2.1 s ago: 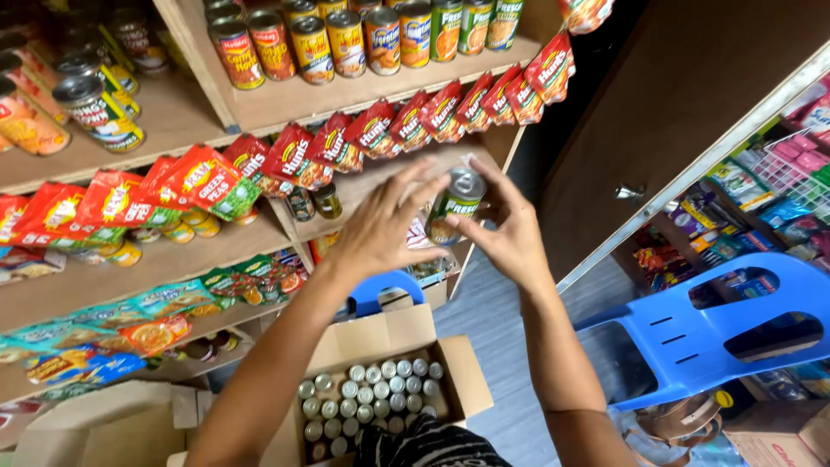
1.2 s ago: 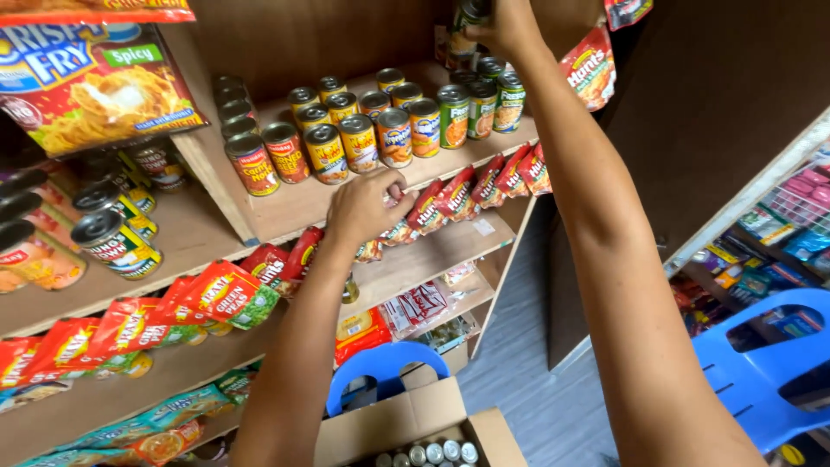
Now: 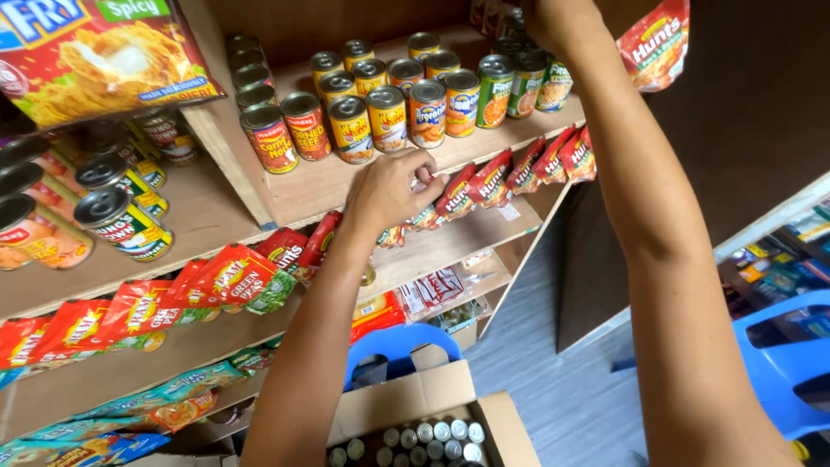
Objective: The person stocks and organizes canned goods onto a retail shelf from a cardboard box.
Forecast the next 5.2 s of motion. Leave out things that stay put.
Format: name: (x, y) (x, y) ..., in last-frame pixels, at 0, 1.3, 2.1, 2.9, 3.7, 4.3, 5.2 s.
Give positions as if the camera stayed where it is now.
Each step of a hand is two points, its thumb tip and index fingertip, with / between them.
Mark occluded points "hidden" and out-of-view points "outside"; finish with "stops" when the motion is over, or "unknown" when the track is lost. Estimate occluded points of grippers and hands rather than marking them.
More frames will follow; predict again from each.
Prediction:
green Fresca can: hidden (479, 463) (479, 463) (486, 453) (453, 416) (516, 374) outside
right hand: (523, 10)/(524, 2) (468, 397)/(467, 393) (487, 463)/(486, 453) (487, 460)/(491, 438) (479, 413)/(466, 376) (527, 386)/(529, 333) outside

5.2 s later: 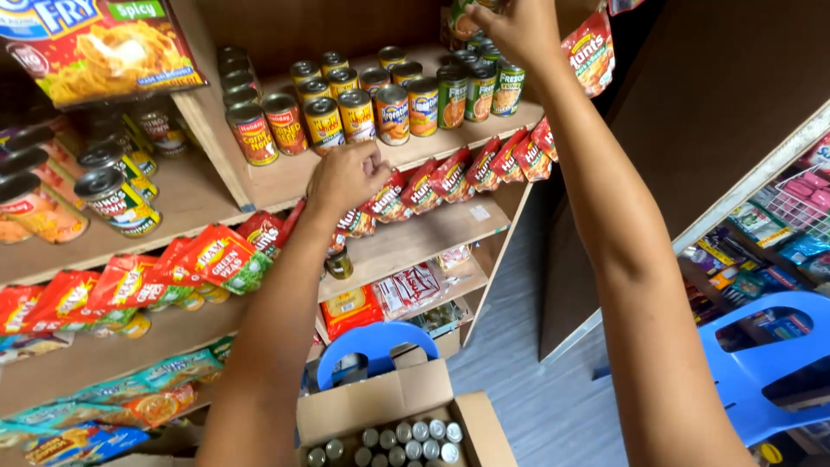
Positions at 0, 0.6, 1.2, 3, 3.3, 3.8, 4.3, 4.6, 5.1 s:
green Fresca can: (472, 18) (451, 36) (453, 33) hidden hidden hidden hidden hidden hidden
right hand: (470, 7)/outside (450, 53)/(451, 16) (443, 68)/(466, 41) (438, 324)/(434, 309) (439, 451)/(433, 444) outside/(444, 466) outside/(451, 456) outside/(453, 462) (436, 463)/(450, 452)

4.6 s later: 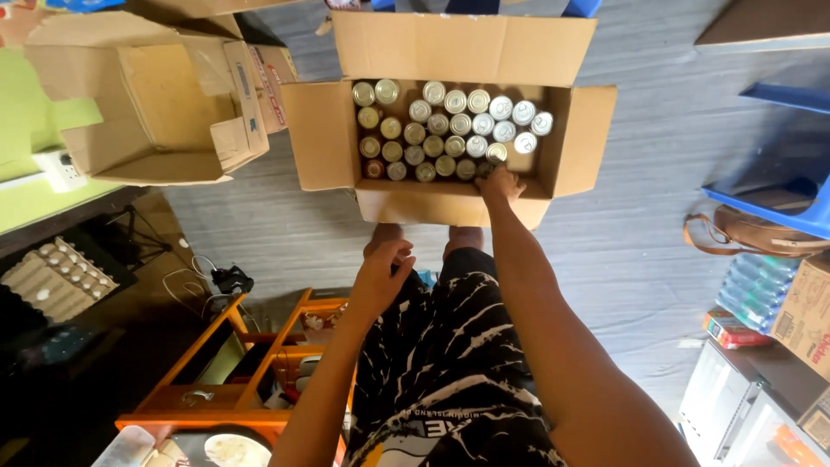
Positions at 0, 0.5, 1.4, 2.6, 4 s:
yellow can with red lettering: (485, 169) (493, 179) (487, 338) outside hidden
left hand: (413, 261)/(408, 248) (415, 258)/(411, 243) (490, 265)/(475, 203) (510, 321)/(470, 276) unknown
right hand: (474, 181)/(500, 170) (485, 182)/(506, 175) (502, 235)/(506, 195) (511, 279)/(531, 231) unknown

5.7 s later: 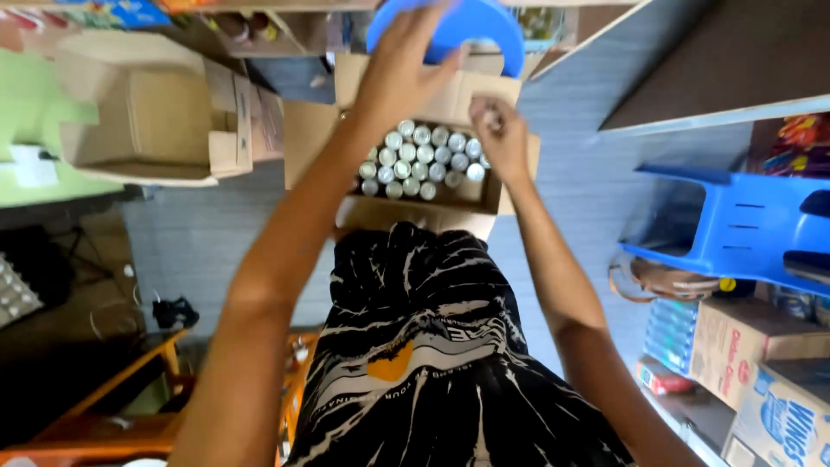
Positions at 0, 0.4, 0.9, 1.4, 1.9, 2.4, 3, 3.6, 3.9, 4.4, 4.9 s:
yellow can with blue lettering: (453, 179) (453, 179) (454, 175) (458, 174) (447, 179) (467, 161) (673, 10) outside outside hidden hidden
left hand: (449, 93)/(445, 50) (421, 227)/(416, 211) (403, 231)/(397, 217) (404, 223)/(399, 207) (445, 197)/(433, 153) (455, 180)/(453, 148) (529, 48)/outside outside outside outside (406, 215)/(404, 203)
right hand: (477, 115)/(475, 108) (447, 210)/(454, 196) (445, 189)/(458, 165) (462, 175)/(472, 165) (482, 163)/(462, 172) (466, 178)/(476, 148) (638, 54)/outside unknown

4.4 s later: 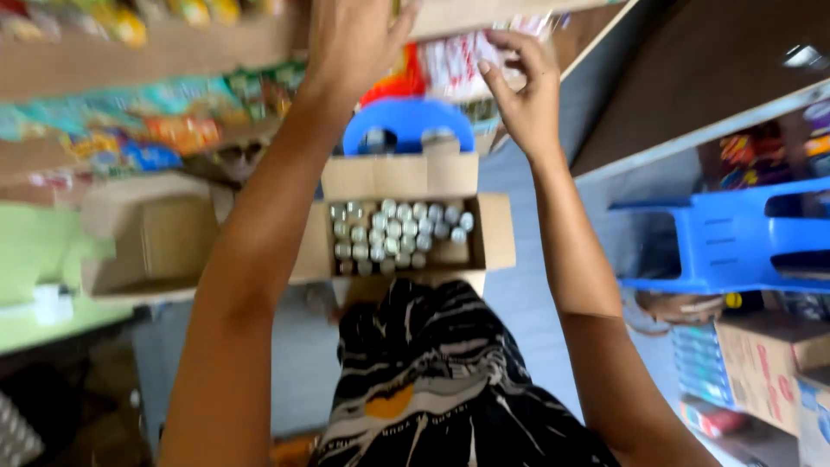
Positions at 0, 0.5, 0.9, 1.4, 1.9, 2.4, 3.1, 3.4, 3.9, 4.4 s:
white and orange can: (458, 235) (458, 235) (458, 235) (453, 243) (440, 252) (408, 223) (404, 224) (406, 224) (413, 215) (410, 212)
left hand: (415, 27)/outside (400, 265)/(397, 256) (388, 294)/(383, 284) (389, 300)/(385, 289) (400, 276)/(395, 258) (421, 238)/(405, 201) (400, 220)/(393, 196) (405, 223)/(395, 197) (419, 230)/(398, 189) (409, 238)/(386, 196)
right hand: (485, 64)/(498, 35) (434, 274)/(435, 267) (440, 260)/(453, 244) (438, 249)/(454, 230) (452, 256)/(451, 237) (422, 239)/(419, 201) (400, 267)/(417, 194) (406, 265)/(419, 193) (417, 259)/(432, 186) (409, 243)/(409, 202)

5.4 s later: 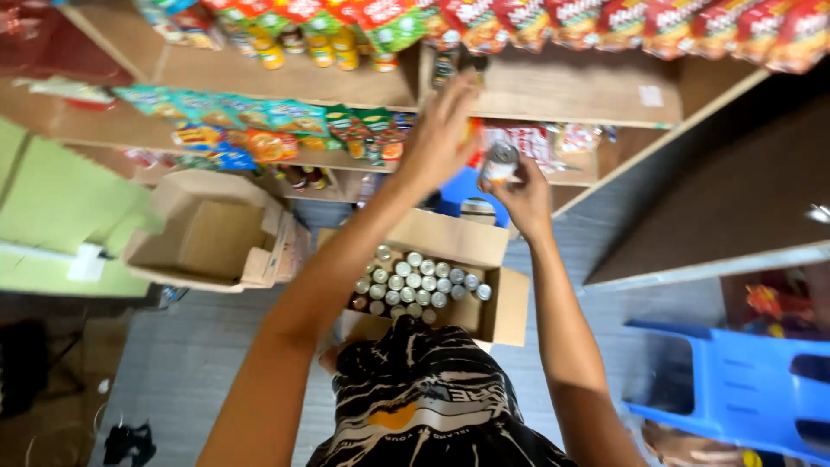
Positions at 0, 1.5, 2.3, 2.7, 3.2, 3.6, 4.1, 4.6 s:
white and orange can: (499, 165) (511, 89) (509, 97) hidden hidden hidden hidden hidden
green Fresca can: (471, 282) (471, 282) (471, 282) (471, 282) (471, 282) (477, 282) (483, 286) (458, 308)
left hand: (480, 129)/(480, 83) (449, 204)/(448, 159) (416, 303)/(411, 279) (408, 329)/(404, 306) (407, 330)/(405, 310) (404, 338)/(401, 320) (408, 341)/(404, 323) (436, 319)/(433, 288)
right hand: (488, 182)/(505, 156) (501, 109)/(534, 76) (444, 316)/(445, 303) (440, 332)/(443, 320) (466, 300)/(479, 284) (468, 285)/(484, 267) (477, 285)/(490, 272) (469, 309)/(474, 295)

